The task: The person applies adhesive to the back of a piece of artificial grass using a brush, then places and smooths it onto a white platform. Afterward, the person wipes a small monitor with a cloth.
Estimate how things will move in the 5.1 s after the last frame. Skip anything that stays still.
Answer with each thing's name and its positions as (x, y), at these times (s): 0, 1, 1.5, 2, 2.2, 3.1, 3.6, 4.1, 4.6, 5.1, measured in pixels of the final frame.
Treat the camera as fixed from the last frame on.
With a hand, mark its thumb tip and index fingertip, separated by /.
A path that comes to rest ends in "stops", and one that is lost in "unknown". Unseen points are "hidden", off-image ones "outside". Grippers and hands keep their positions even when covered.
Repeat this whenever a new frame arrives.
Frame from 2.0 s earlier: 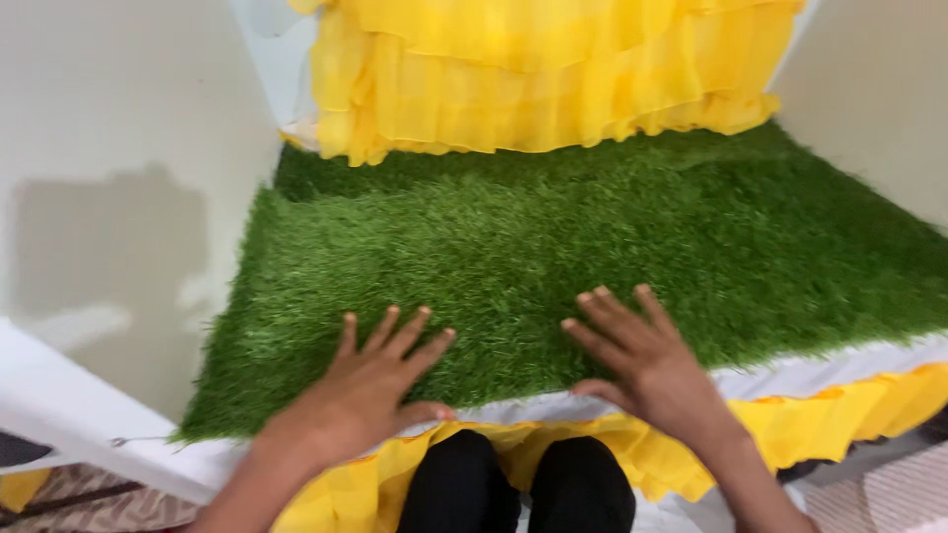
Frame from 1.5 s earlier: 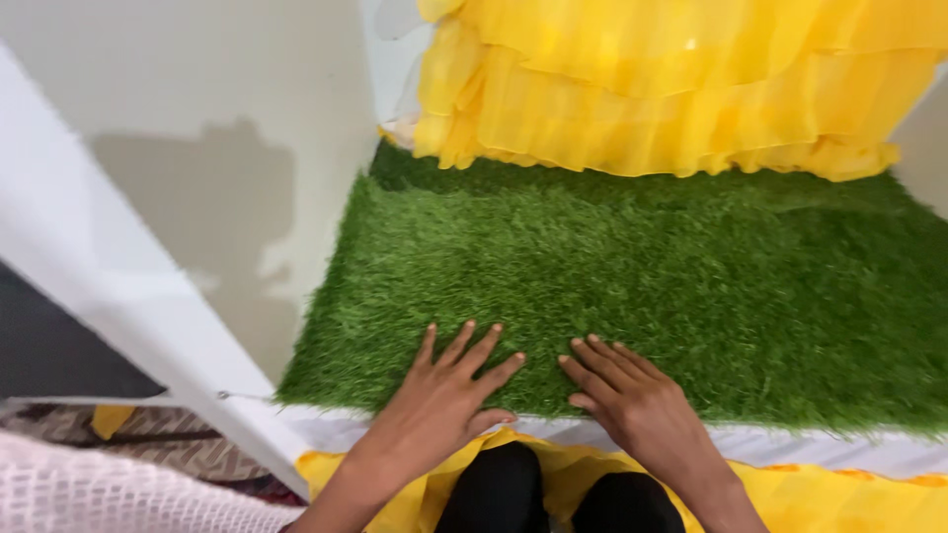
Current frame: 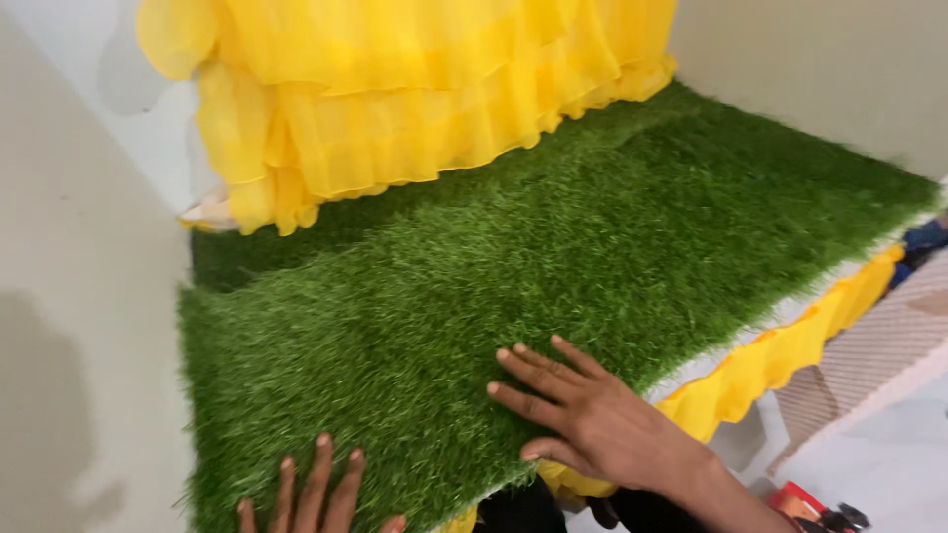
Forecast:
right hand: (527, 454)/(500, 379) (893, 293)/(936, 264) (919, 279)/(931, 252) (892, 264)/(920, 236) (780, 264)/(782, 223) (652, 262)/(649, 233) (517, 209)/(505, 180) (543, 182)/(539, 151) (553, 189)/(560, 156) (553, 194)/(554, 164)

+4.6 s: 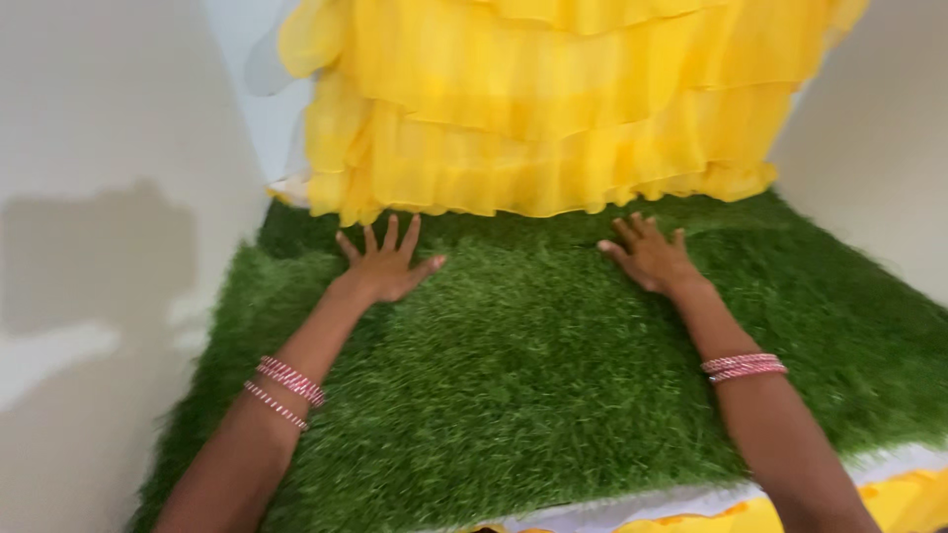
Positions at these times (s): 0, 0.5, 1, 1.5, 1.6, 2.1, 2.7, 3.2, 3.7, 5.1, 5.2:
left hand: (437, 260)/(415, 222) (395, 252)/(363, 227) (370, 247)/(319, 224) (385, 235)/(345, 209) (403, 237)/(373, 212) (449, 251)/(431, 216) (483, 289)/(471, 251) (484, 289)/(472, 251) (478, 293)/(467, 253) (486, 294)/(477, 257) (486, 294)/(477, 258)
right hand: (603, 249)/(620, 219) (601, 255)/(613, 225) (600, 254)/(609, 227) (596, 255)/(606, 227) (597, 255)/(606, 229) (596, 252)/(605, 222) (585, 253)/(594, 218) (569, 269)/(572, 236) (535, 325)/(530, 276) (554, 415)/(561, 354) (555, 417)/(562, 355)

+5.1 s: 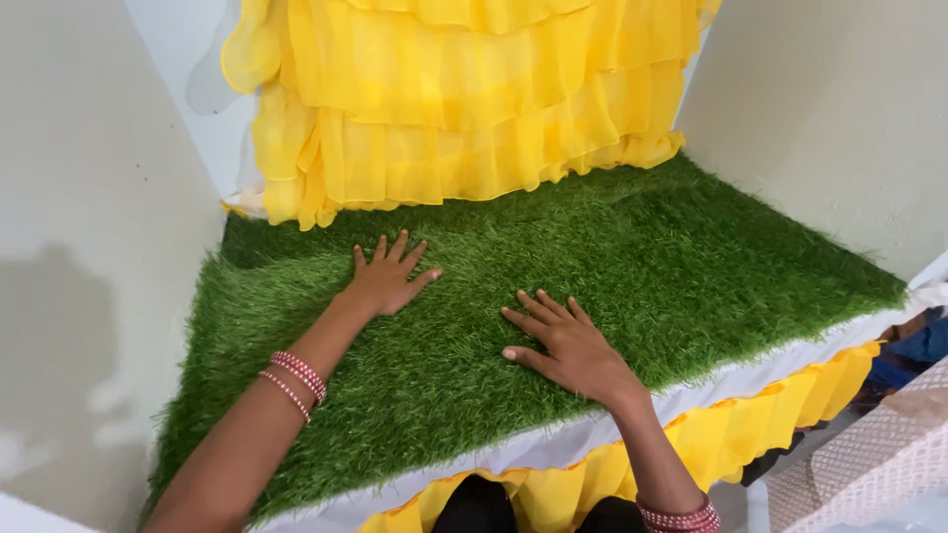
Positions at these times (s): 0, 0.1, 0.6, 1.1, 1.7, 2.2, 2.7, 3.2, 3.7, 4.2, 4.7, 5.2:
left hand: (435, 271)/(423, 241) (435, 272)/(423, 243) (534, 350)/(544, 315) (602, 437)/(621, 340) (677, 398)/(638, 368) (720, 397)/(711, 378) (696, 408)/(682, 392) (685, 410)/(675, 397) (772, 469)/(769, 467) (755, 497)/(762, 485) outside/(754, 528) outside
right hand: (504, 357)/(506, 308) (506, 358)/(506, 309) (520, 363)/(515, 333) (543, 351)/(536, 311) (588, 306)/(579, 297) (628, 303)/(605, 296) (649, 309)/(626, 300) (634, 303)/(615, 296) (770, 411)/(743, 395) (779, 487)/(754, 453) outside outside

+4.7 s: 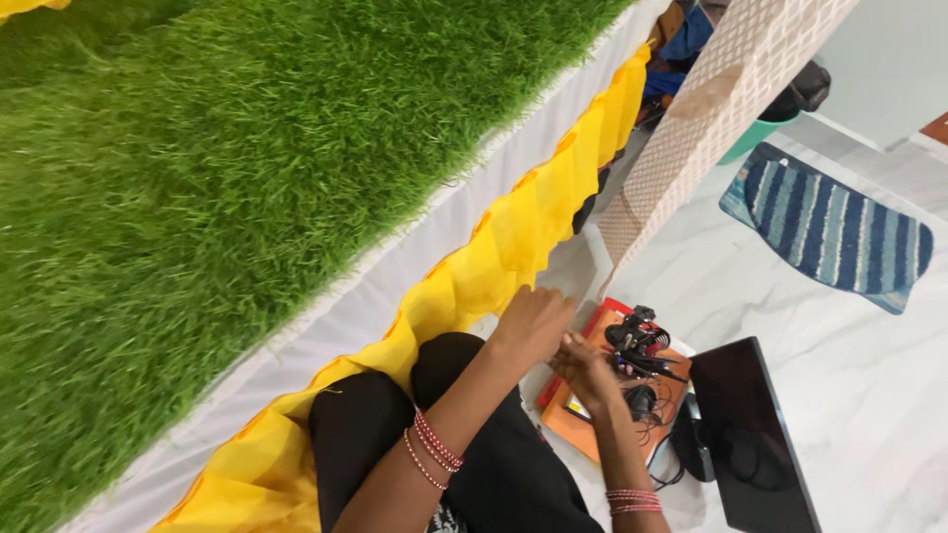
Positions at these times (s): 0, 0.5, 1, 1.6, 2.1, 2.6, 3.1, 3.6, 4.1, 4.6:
patterned cloth: hidden (543, 429) hidden hidden (536, 396) (614, 323) (637, 278) (552, 247) (574, 295) (606, 283)
left hand: (556, 327)/(559, 315) (557, 368)/(562, 356) (554, 372)/(555, 362) (543, 369)/(541, 355) (555, 362)/(551, 345) (580, 333)/(593, 322) (572, 261)/(563, 276) (512, 229)/(523, 237) (508, 225)/(512, 248) (527, 223)/(519, 258)
right hand: (567, 336)/(553, 327) (564, 353)/(550, 349) (530, 410)/(525, 416) (516, 416)/(515, 418) (547, 372)/(543, 370) (632, 352)/(626, 326) (673, 314)/(676, 305) (643, 274)/(647, 270) (593, 290)/(587, 289) (661, 291)/(651, 293)

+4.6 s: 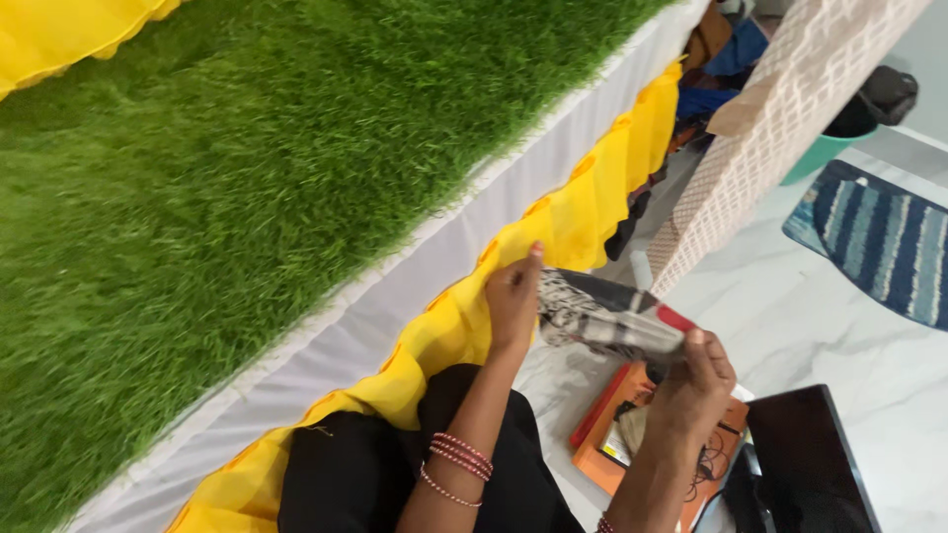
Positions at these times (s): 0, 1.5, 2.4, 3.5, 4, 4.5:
patterned cloth: (609, 318) (594, 356) (596, 330) (613, 350) (613, 351) (629, 348)
left hand: (537, 247)/(530, 284) (579, 317)/(585, 303) (584, 304)/(599, 289) (592, 283)/(583, 287) (572, 262)/(570, 286) (558, 256)/(555, 286)
right hand: (692, 327)/(679, 329) (641, 328)/(639, 324) (611, 332)/(633, 309) (659, 325)/(643, 315) (661, 327)/(644, 316) (683, 336)/(671, 325)

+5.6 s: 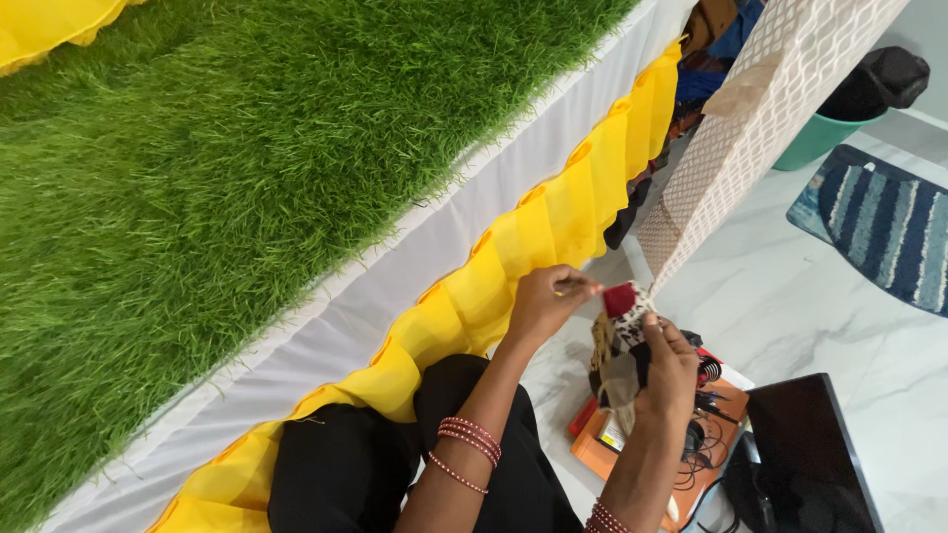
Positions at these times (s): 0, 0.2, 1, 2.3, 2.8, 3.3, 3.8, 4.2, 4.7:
patterned cloth: (619, 346) (604, 341) (613, 359) (599, 324) (599, 326) (604, 343) (568, 322) (373, 268) hidden
small black monitor: (807, 462) (807, 462) (807, 462) (804, 465) (872, 474) outside (868, 455) (533, 487) (471, 460)
left hand: (597, 291)/(586, 282) (620, 304)/(602, 272) (633, 347)/(624, 329) (600, 294)/(582, 304) (597, 298)/(579, 314) (597, 317)/(585, 323) (549, 309)/(539, 324) (346, 298)/(412, 299) (338, 410)/(373, 310)
right hand: (651, 316)/(642, 317) (641, 313)/(633, 313) (672, 313)/(656, 314) (812, 466)/(846, 469) (864, 476)/(902, 474) (947, 496)/outside outside outside/(540, 431) (445, 431)/(449, 344)

